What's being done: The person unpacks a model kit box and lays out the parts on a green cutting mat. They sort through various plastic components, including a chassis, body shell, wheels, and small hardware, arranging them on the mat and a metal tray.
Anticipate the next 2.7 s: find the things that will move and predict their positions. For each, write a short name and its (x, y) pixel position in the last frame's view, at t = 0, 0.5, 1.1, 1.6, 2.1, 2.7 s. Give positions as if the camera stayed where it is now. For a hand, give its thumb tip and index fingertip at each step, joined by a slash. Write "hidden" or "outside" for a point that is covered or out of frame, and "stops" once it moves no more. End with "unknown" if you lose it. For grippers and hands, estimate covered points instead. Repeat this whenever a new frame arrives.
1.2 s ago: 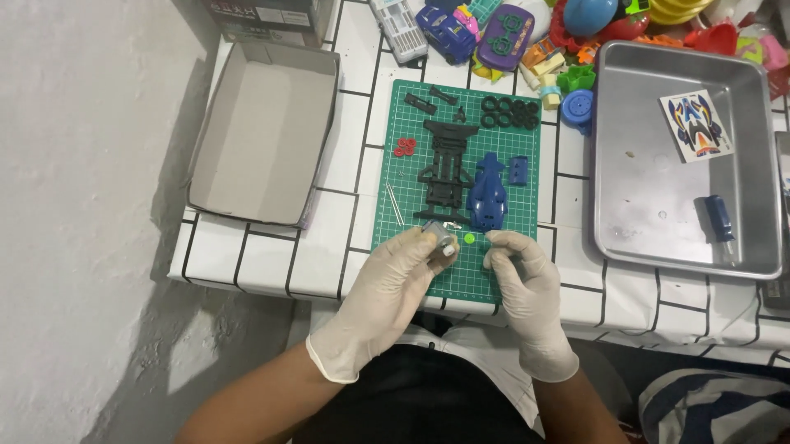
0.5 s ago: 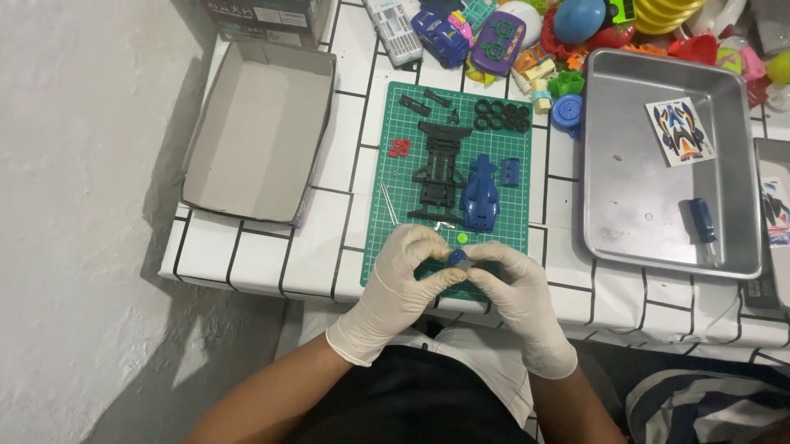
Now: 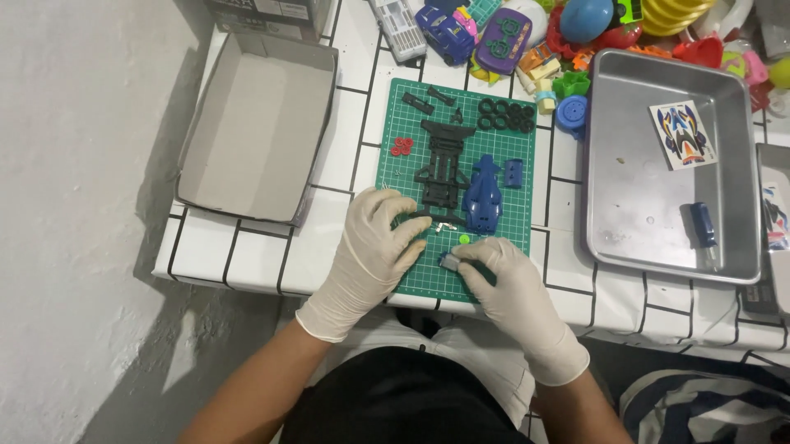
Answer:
left hand: (429, 233)/(423, 213) (432, 226)/(427, 222) (434, 216)/(425, 228) (458, 122)/(447, 123) (444, 103)/(439, 111) (440, 104)/(446, 101)
right hand: (458, 267)/(452, 256) (473, 255)/(462, 247) (475, 258)/(465, 252) (473, 140)/(471, 114) (464, 128)/(463, 124) (464, 127)/(467, 126)

